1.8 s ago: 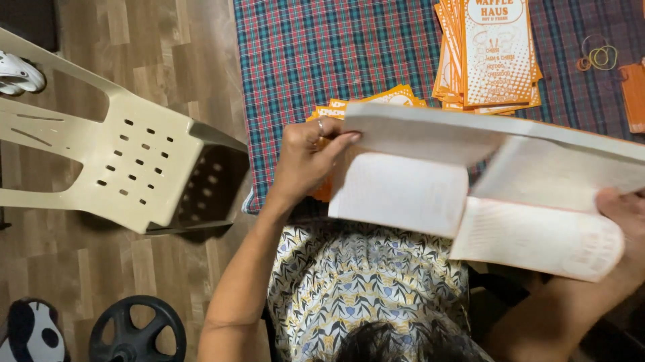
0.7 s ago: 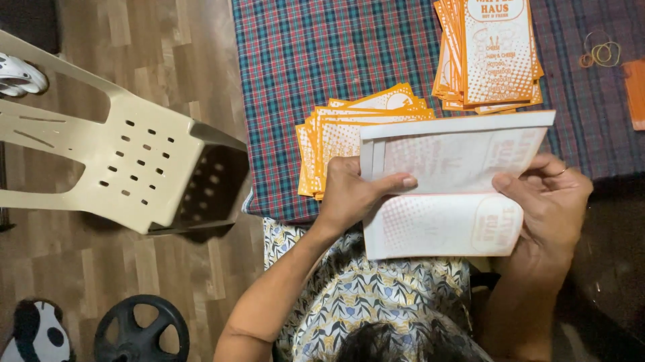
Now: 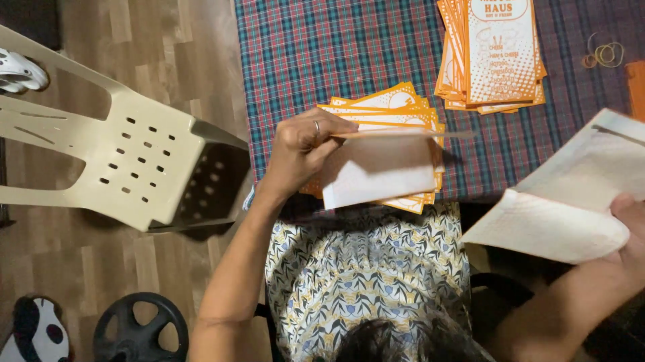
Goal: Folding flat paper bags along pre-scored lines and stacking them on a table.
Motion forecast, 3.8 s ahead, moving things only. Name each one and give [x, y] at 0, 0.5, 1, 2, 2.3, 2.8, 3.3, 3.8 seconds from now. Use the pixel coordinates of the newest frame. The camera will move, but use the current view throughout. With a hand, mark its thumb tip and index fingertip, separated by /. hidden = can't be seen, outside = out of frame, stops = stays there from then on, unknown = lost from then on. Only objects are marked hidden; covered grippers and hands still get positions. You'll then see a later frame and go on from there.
orange and white paper bag: [383, 163] [380, 147] [380, 147] hidden hidden hidden hidden hidden
orange and white paper bag: [559, 196] [484, 180] [450, 185] [456, 166] [402, 160] hidden hidden hidden
orange and white paper bag: hidden hidden hidden [352, 150] [198, 128] [400, 182] [411, 192] [490, 172]
left hand: [351, 137]/[355, 135] [385, 162]/[389, 141] [411, 178]/[403, 167] [337, 138]/[321, 160] [123, 163]/[136, 133] [344, 171]/[335, 163] [360, 184]/[348, 173] [336, 130]/[335, 127]
right hand: [589, 183]/[610, 158] [525, 171]/[539, 152] [502, 178]/[520, 162] [518, 164]/[528, 154] [456, 140]/[458, 136] [467, 160]/[469, 168] [454, 172]/[466, 158] [557, 177]/[579, 160]

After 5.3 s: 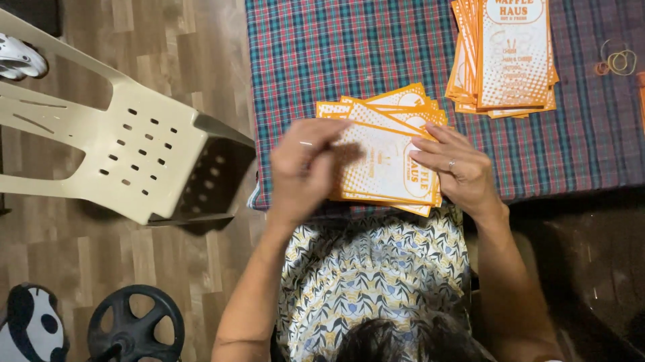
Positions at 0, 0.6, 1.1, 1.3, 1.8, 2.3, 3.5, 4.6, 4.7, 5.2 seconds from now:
orange and white paper bag: [383, 163] [387, 150] stops
orange and white paper bag: hidden hidden [512, 80] [450, 95] [466, 97] [503, 181] [460, 193] [415, 232] stops
left hand: [330, 143]/[347, 128] [386, 180]/[380, 131] [468, 161]/[450, 95] [466, 136]/[444, 78] [455, 161]/[454, 92] [420, 157]/[424, 138] [388, 155]/[391, 175] [403, 168]/[406, 171] [413, 172]/[415, 173] [414, 177]/[405, 187]
right hand: [425, 153]/[411, 155] [490, 107]/[502, 84] [541, 113]/[545, 105] [460, 139]/[458, 133] [472, 145]/[470, 144] [563, 182]/[581, 191] [521, 179]/[549, 176] [486, 150]/[505, 128] [432, 171]/[460, 136] [439, 157]/[448, 140]

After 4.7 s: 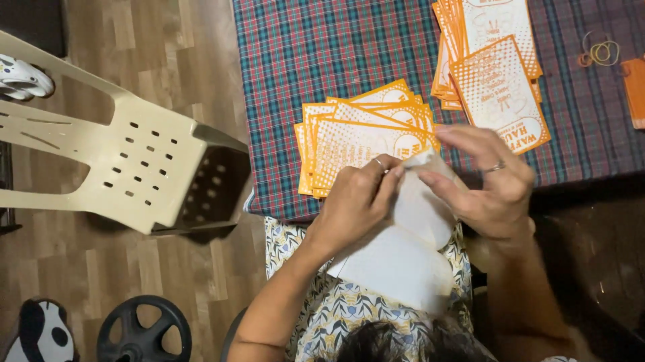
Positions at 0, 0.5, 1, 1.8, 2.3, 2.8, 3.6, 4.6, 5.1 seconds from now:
orange and white paper bag: [405, 231] [401, 235] [404, 237] [412, 235] [408, 225] [404, 186] [369, 141] [340, 137] [340, 137]
orange and white paper bag: [499, 96] [499, 96] [499, 96] [499, 96] [499, 96] [499, 96] [502, 104] [465, 197] hidden
left hand: [399, 171]/[403, 173] [401, 177]/[394, 187] [403, 180]/[390, 197] [401, 184]/[393, 197] [396, 185]/[398, 189] [368, 161]/[369, 147] [380, 172]/[364, 123] [409, 192]/[420, 141] [394, 176]/[391, 173]
right hand: [418, 170]/[442, 134] [424, 157]/[431, 139] [430, 153]/[428, 133] [461, 134]/[444, 135] [443, 153]/[443, 143] [386, 244]/[394, 235] [517, 142]/[557, 128] [492, 162]/[493, 152] [524, 178]/[516, 163]

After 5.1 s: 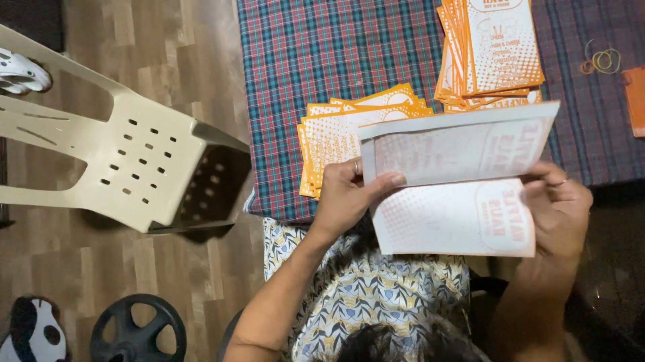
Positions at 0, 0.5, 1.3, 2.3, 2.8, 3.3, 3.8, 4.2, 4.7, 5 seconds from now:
orange and white paper bag: [456, 181] [450, 194] [452, 201] [463, 192] [450, 156] hidden hidden hidden hidden hidden
orange and white paper bag: hidden hidden hidden hidden hidden hidden hidden [359, 181] [347, 181] [372, 166]
orange and white paper bag: hidden hidden hidden hidden [272, 158] [333, 187] [427, 195] [478, 190] [440, 196] [495, 212]
left hand: [399, 179]/[396, 176] [405, 186]/[398, 179] [404, 188]/[402, 182] [388, 177]/[385, 177] [221, 159]/[219, 151] [274, 167]/[271, 167] [353, 175]/[351, 181] [352, 174]/[349, 170] [371, 180]/[369, 174] [352, 154]/[353, 157]
right hand: [528, 183]/[519, 168] [502, 183]/[523, 170] [508, 185]/[533, 177] [518, 190]/[536, 185] [508, 153]/[524, 137] [425, 155]/[415, 155] [474, 171]/[495, 157] [522, 179]/[541, 160] [480, 178]/[495, 159] [550, 185]/[568, 174]

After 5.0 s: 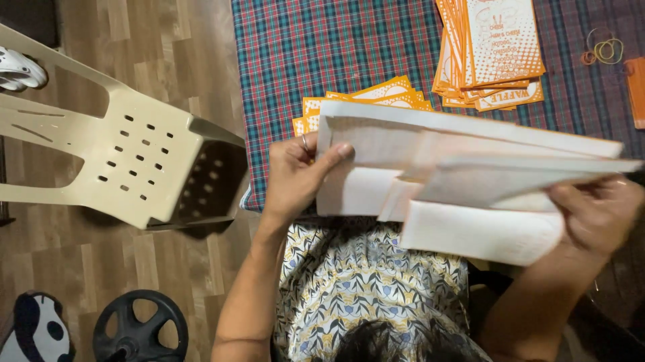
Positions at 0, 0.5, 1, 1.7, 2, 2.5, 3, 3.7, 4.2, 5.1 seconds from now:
orange and white paper bag: [368, 161] [382, 144] [359, 138] hidden hidden hidden hidden hidden hidden hidden
orange and white paper bag: [443, 156] [527, 191] [474, 164] [380, 142] [344, 133] [344, 133] hidden hidden hidden hidden
orange and white paper bag: [494, 206] [536, 252] [496, 215] [493, 190] [447, 171] [443, 188] [439, 177] hidden hidden hidden
orange and white paper bag: hidden hidden hidden hidden hidden hidden [331, 172] [326, 140] [372, 138] [373, 136]
left hand: [347, 148]/[348, 152] [337, 138]/[349, 133] [413, 195]/[398, 209] [352, 132]/[364, 108] [403, 178]/[385, 193] [402, 177]/[392, 168] [333, 144]/[334, 160] [261, 113]/[258, 115] [316, 133]/[354, 129] [458, 83]/[466, 68]
right hand: [548, 179]/[567, 168] [638, 191]/[626, 178] [548, 188]/[561, 170] [545, 158]/[553, 141] [496, 156]/[510, 140] [489, 174]/[512, 169] [490, 165]/[503, 146] [426, 137]/[419, 136] [484, 96]/[496, 58] [485, 90]/[519, 69]

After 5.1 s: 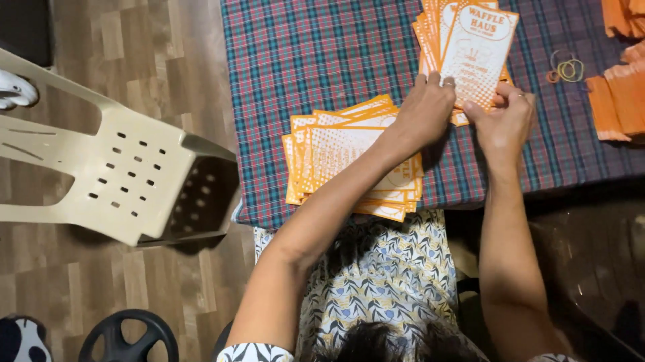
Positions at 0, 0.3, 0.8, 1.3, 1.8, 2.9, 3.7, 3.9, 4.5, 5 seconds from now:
orange and white paper bag: hidden hidden hidden [476, 174] [455, 182] [365, 167] hidden hidden hidden hidden
orange and white paper bag: hidden hidden hidden hidden hidden hidden [391, 203] [388, 200] [368, 176] hidden
bunch of orange and white paper bags: [478, 58] [483, 62] [511, 76] [476, 174] [454, 182] [160, 150] [385, 204] [380, 201] [245, 198] [376, 210]
left hand: [440, 99]/[447, 85] [430, 97]/[437, 101] [471, 106]/[483, 80] [432, 144]/[420, 151] [411, 165]/[402, 155] [190, 170]/[174, 141] [352, 194]/[343, 190] [318, 181]/[327, 196] [214, 190]/[201, 180] [347, 196]/[339, 192]
right hand: [466, 105]/[496, 86] [471, 103]/[502, 86] [497, 117]/[507, 97] [543, 140]/[564, 133] [499, 165]/[522, 158] [410, 165]/[400, 170] [446, 183]/[460, 169] [444, 177]/[459, 165] [403, 160]/[403, 169] [424, 187]/[441, 175]

